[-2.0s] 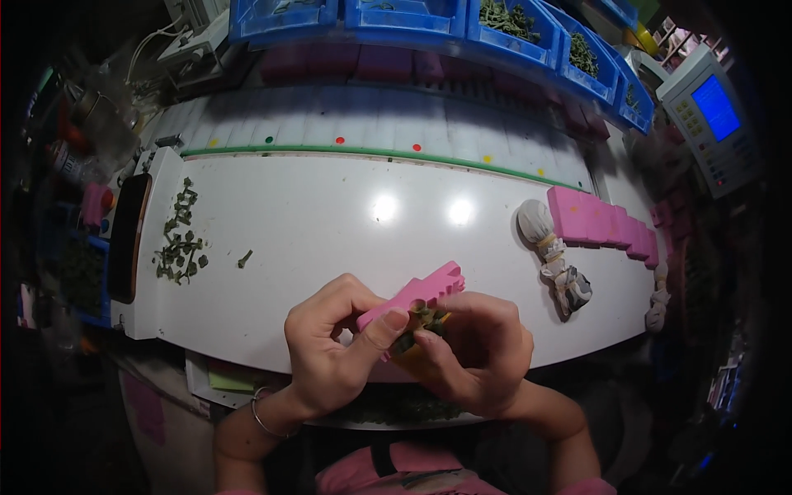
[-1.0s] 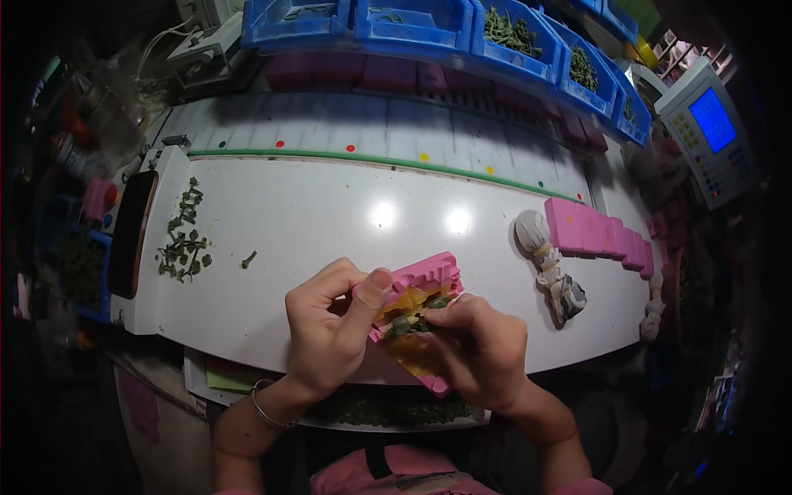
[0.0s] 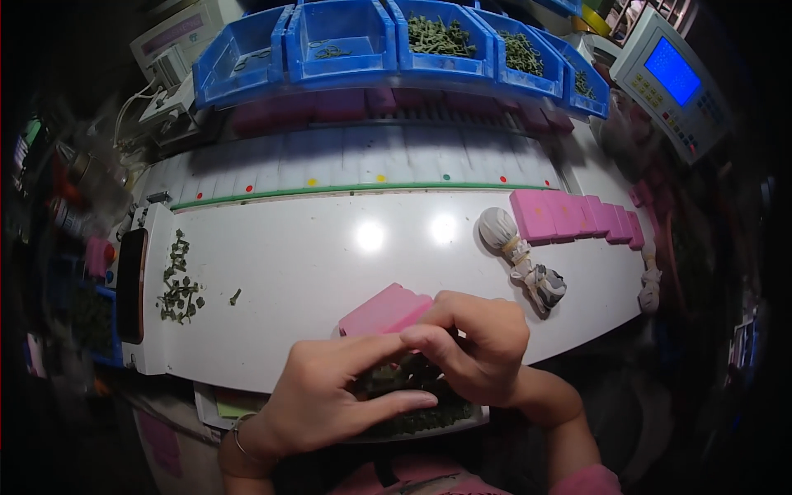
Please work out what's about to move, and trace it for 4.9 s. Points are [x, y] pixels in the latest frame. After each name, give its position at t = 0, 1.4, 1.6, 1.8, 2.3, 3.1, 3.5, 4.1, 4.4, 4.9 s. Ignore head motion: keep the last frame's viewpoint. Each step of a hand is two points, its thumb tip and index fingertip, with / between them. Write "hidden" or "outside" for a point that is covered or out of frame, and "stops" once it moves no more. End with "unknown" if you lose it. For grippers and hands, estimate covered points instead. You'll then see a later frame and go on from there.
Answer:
pink hinged rubber mold: [386, 313] [386, 313] [386, 313] [386, 313] [386, 313] [386, 313] [386, 313] [386, 313] [423, 321] [398, 304]
green wax skull casting: [402, 372] [371, 354] [374, 339] [398, 339] [433, 375] [430, 410] [427, 456] [455, 370] [590, 255] hidden
yellow three-pronged mold insert: hidden [483, 323] [503, 278] stops
yellow three-pronged mold insert: hidden [375, 383] [391, 369] [423, 366] [439, 367] [464, 367] [536, 297] [493, 300] stops
left hand: [423, 393]/[413, 342] [386, 352]/[380, 333] [373, 328]/[380, 314] [371, 342]/[370, 310] [455, 388]/[441, 381] [446, 410]/[450, 401] [432, 445]/[443, 435] [442, 385]/[475, 385] [390, 365]/[399, 290] [351, 322]/[350, 287]
right hand: [398, 333]/[412, 329] [492, 266]/[495, 290] [468, 308]/[473, 299] [431, 351]/[427, 347] [438, 324]/[447, 343] [469, 302]/[466, 356] [526, 254]/[515, 298] [463, 347]/[446, 332] [614, 259]/[609, 250] [705, 271]/[710, 268]

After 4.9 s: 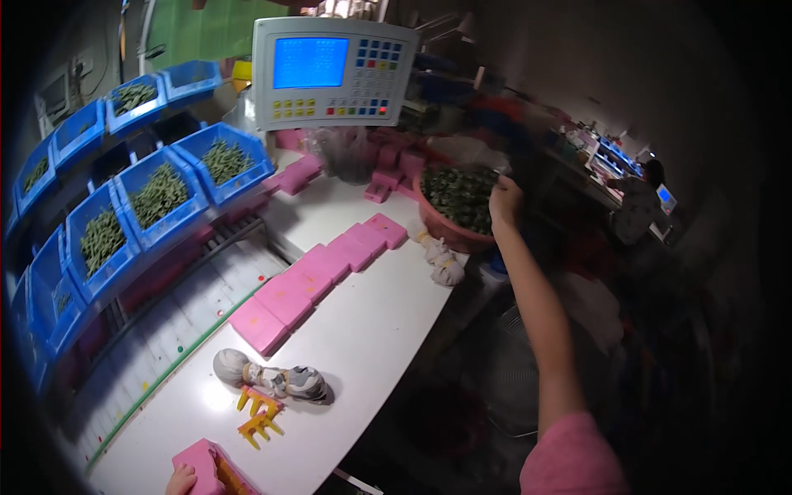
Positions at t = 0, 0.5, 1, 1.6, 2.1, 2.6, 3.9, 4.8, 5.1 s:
pink hinged rubber mold: [213, 473] [230, 493] outside [232, 451] [223, 439] [222, 446] [246, 454] stops
tied white cloth powder pouch: [267, 377] [267, 377] [267, 377] [252, 373] [245, 445] [256, 456] [208, 400] [216, 408] [207, 413]
left hand: outside/[188, 475] outside/[178, 476] outside/[161, 470] [273, 493]/[201, 457] [275, 480]/[182, 429] [276, 482]/[184, 433] outside/[205, 431] outside/[193, 432] [293, 491]/[184, 423]
right hand: [494, 184]/[499, 175] [224, 478]/[201, 454] [210, 477]/[202, 463] [279, 368]/[249, 342] [288, 440]/[236, 433] [309, 464]/[257, 462] [269, 428]/[212, 416] [267, 413]/[208, 410] [262, 415]/[200, 414]

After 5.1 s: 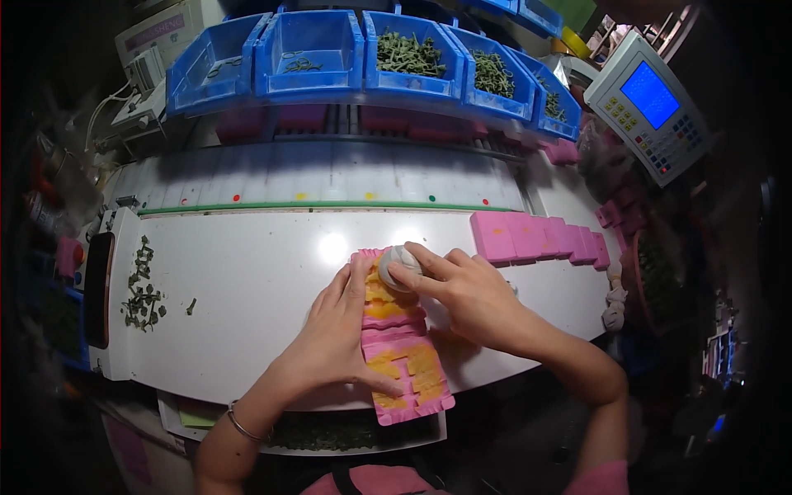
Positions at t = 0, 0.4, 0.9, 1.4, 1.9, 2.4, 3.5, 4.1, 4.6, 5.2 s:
pink hinged rubber mold: [396, 332] [397, 337] [400, 340] [390, 364] [398, 372] [400, 383] [390, 369] [390, 370] [389, 379] [405, 385]
yellow three-pronged mold insert: [448, 342] [448, 342] [448, 342] [449, 346] hidden hidden [371, 340] [366, 329] [375, 341] [386, 371]
tied white cloth powder pouch: [405, 271] [385, 281] [475, 271] [501, 295] stops
left hand: [400, 389]/[356, 259] [399, 381]/[336, 253] [393, 397]/[385, 276] [390, 427]/[371, 304] [400, 418]/[328, 290] [401, 416]/[373, 319] [352, 341]/[345, 327] [357, 333]/[348, 315] [372, 352]/[371, 333] [374, 367]/[380, 348]
right hand: [443, 309]/[395, 266] [419, 324]/[385, 276] [485, 298]/[471, 263] [456, 351]/[453, 333] [375, 366]/[367, 346] [367, 358]/[358, 339] [396, 340]/[381, 298] [402, 337]/[385, 290] [409, 340]/[405, 298] [423, 332]/[417, 328]

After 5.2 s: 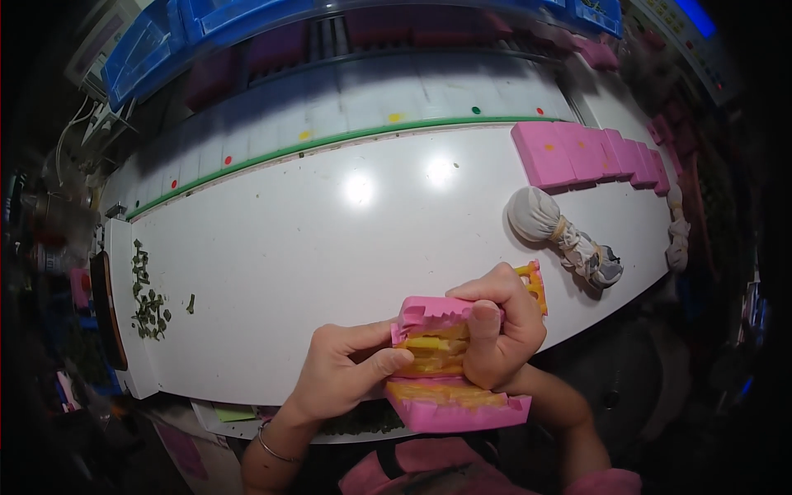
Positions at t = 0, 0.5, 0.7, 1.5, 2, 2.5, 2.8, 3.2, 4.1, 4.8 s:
pink hinged rubber mold: [445, 371] [443, 368] [438, 372] [445, 379] [444, 380] [438, 383] [435, 381] [436, 386] [433, 398] [414, 409]
yellow three-pronged mold insert: [422, 350] [412, 350] [407, 352] [414, 362] [417, 360] [408, 364] [404, 364] [400, 368] [398, 380] hidden
left hand: [405, 349]/[413, 317] [404, 348]/[397, 304] [400, 349]/[403, 307] [395, 366]/[382, 305] [395, 370]/[374, 315] [409, 368]/[406, 292] [417, 363]/[420, 335] [412, 363]/[410, 335] [417, 403]/[406, 340] [402, 385]/[381, 333]
right hand: [466, 301]/[458, 293] [461, 290]/[443, 293] [452, 298]/[445, 294] [462, 299]/[447, 299] [450, 294]/[443, 299] [456, 311]/[448, 309] [462, 316]/[439, 307] [455, 316]/[433, 314] [459, 318]/[440, 323] [408, 335]/[400, 323]

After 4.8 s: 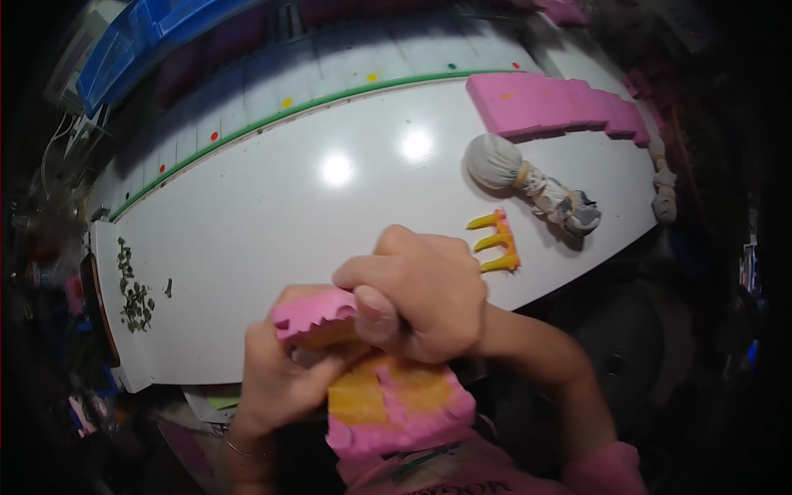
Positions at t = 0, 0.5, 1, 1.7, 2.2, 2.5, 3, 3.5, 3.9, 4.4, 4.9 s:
pink hinged rubber mold: [377, 369] [381, 327] [378, 315] [381, 314] [379, 315] [376, 319] [366, 332] [372, 336] [373, 337] [375, 345] [376, 337]
yellow three-pronged mold insert: [496, 241] [496, 241] [481, 251] [385, 256] [385, 264] [374, 272] [379, 292] [388, 298] [387, 295] [390, 301] [391, 303]
yellow three-pronged mold insert: hidden hidden hidden hidden [336, 278] [334, 284] [330, 294] [325, 305] [329, 308] [333, 312] [338, 312]
left hand: [370, 347]/[344, 294] [416, 388]/[348, 289] [425, 387]/[331, 232] unknown
right hand: [353, 282]/[348, 272] [350, 230]/[367, 210] [490, 256]/[504, 235] [385, 278]/[401, 257] [400, 243]/[389, 237] [383, 253]/[381, 247] [373, 292]/[377, 255] [380, 289]/[383, 257] [376, 302]/[385, 258] [373, 325]/[377, 268] [383, 331]/[380, 266]

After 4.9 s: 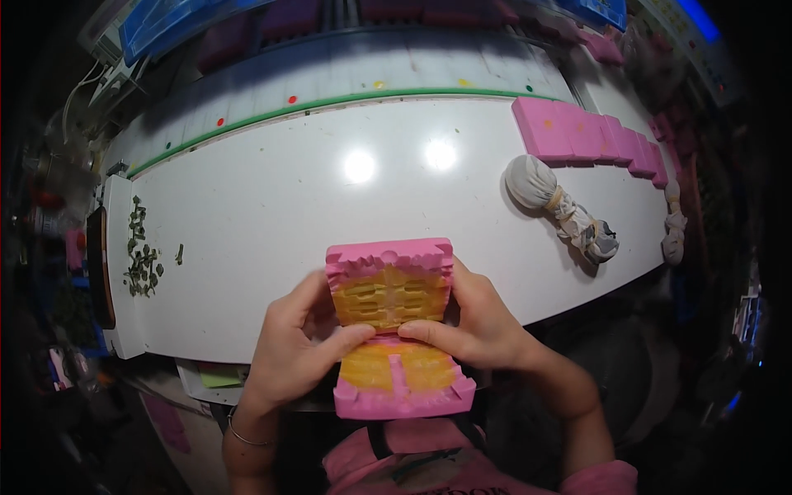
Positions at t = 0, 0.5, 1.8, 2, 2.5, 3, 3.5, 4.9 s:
pink hinged rubber mold: [396, 333] [394, 326] [413, 353] [411, 350] [416, 359] [423, 356] [425, 358] [418, 376]
left hand: [376, 327]/[361, 264] [371, 319]/[363, 276] [387, 346]/[380, 302] [381, 345]/[378, 306] [390, 356]/[389, 290] [415, 391]/[396, 326] [425, 388]/[392, 310] [419, 402]/[408, 343]
right hand: [403, 328]/[408, 263] [445, 289]/[427, 277] [429, 348]/[418, 303] [428, 344]/[421, 294] [439, 392]/[460, 349] [447, 371]/[456, 322] [443, 369]/[462, 323] [449, 377]/[451, 341]

